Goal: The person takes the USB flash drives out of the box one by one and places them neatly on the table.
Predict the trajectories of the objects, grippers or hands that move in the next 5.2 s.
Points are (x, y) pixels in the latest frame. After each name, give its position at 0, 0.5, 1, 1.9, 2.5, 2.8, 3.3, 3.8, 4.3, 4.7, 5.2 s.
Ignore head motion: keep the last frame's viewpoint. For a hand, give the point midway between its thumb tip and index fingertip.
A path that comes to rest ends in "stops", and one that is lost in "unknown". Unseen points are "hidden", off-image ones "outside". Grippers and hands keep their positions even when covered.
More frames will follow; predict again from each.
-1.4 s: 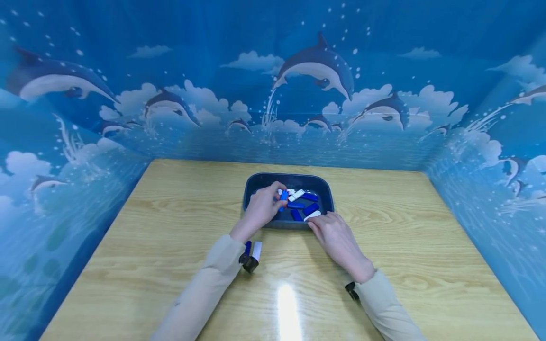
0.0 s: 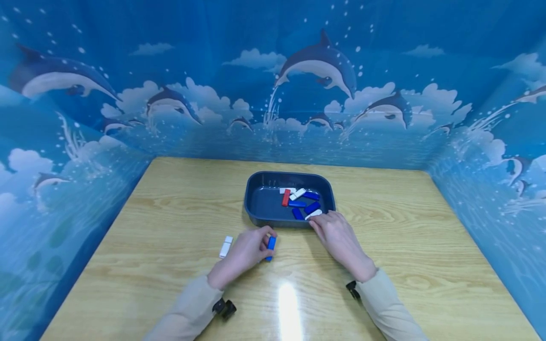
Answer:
dark blue USB flash drive: (298, 214) (298, 214) (298, 214) (298, 214) (298, 214) (298, 214) (295, 211) (295, 203) (299, 211) (286, 239) (281, 249)
left hand: (275, 247) (273, 250) (269, 229) (269, 220) stops
right hand: (309, 223) (309, 223) (309, 223) (310, 223) (304, 207) (297, 206) (293, 212) (291, 200) (294, 205) (283, 234) (276, 245)

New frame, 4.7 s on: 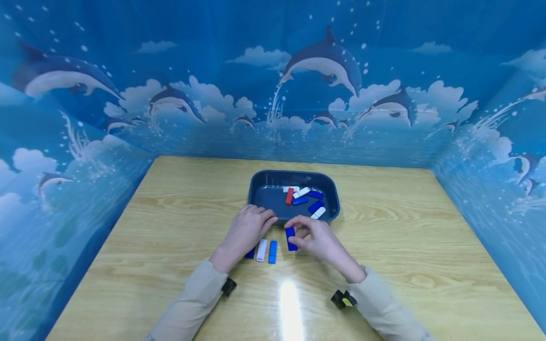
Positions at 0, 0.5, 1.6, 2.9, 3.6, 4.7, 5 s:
dark blue USB flash drive: (291, 239) (286, 248) (284, 253) stops
red USB flash drive: (289, 196) (289, 196) (289, 196) (292, 201) (299, 195) (295, 238) (295, 248)
right hand: (287, 234) (280, 244) (282, 230) (291, 202) (293, 193) (290, 235) (290, 245)

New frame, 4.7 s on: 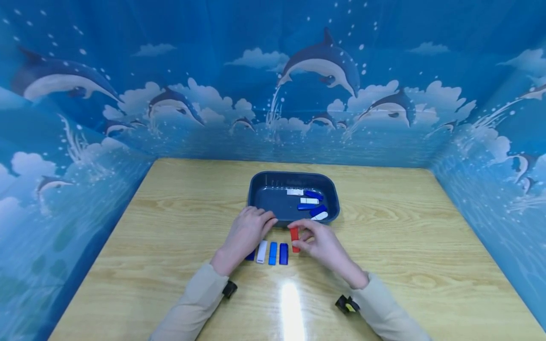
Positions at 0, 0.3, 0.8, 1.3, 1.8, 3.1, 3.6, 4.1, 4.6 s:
red USB flash drive: (295, 239) (295, 249) (295, 255) stops
white rectangular USB flash drive: (295, 192) (295, 192) (295, 192) (295, 192) (295, 192) (297, 201) (300, 198) (306, 198) (309, 234)
right hand: (290, 236) (290, 246) (291, 251) (293, 241) (299, 202) (295, 202) (295, 197) (303, 193) (306, 231)

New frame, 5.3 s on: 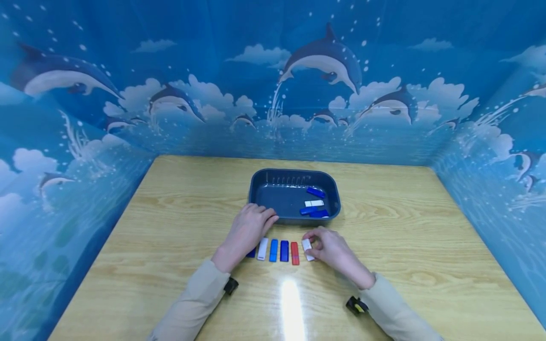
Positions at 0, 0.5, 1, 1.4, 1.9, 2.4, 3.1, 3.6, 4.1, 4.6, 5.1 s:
white rounded USB flash drive: hidden hidden hidden hidden hidden hidden (310, 210) (315, 205) (318, 199) (317, 234) (318, 244)
right hand: (304, 247) (303, 249) (305, 245) (310, 217) (306, 212) (305, 209) (308, 214) (311, 204) (315, 189) (314, 223) (314, 236)

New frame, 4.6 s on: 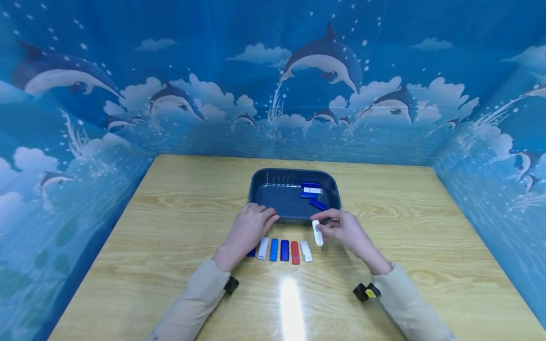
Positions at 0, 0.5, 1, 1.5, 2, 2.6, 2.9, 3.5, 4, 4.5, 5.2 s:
white rounded USB flash drive: (317, 233) (318, 243) (316, 250) stops
dark blue USB flash drive: (318, 205) (318, 205) (318, 205) (318, 205) (318, 205) (315, 203) (313, 203) (313, 199) (317, 194) (326, 217) (328, 245)
right hand: (315, 222) (315, 235) (315, 244) (315, 242) (318, 214) (309, 200) (310, 204) (312, 198) (312, 188) (323, 211) (324, 241)

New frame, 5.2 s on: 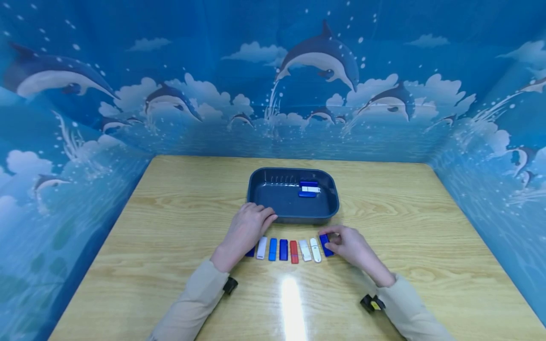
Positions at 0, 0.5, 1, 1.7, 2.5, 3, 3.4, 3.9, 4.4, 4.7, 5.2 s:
medium blue USB flash drive: (307, 194) (307, 194) (307, 194) (307, 194) (305, 196) (306, 199) (308, 198) (305, 189) (328, 202) (339, 219) (339, 246)
right hand: (323, 240) (324, 246) (322, 234) (310, 201) (302, 197) (302, 201) (302, 200) (303, 190) (325, 199) (336, 214) (336, 243)

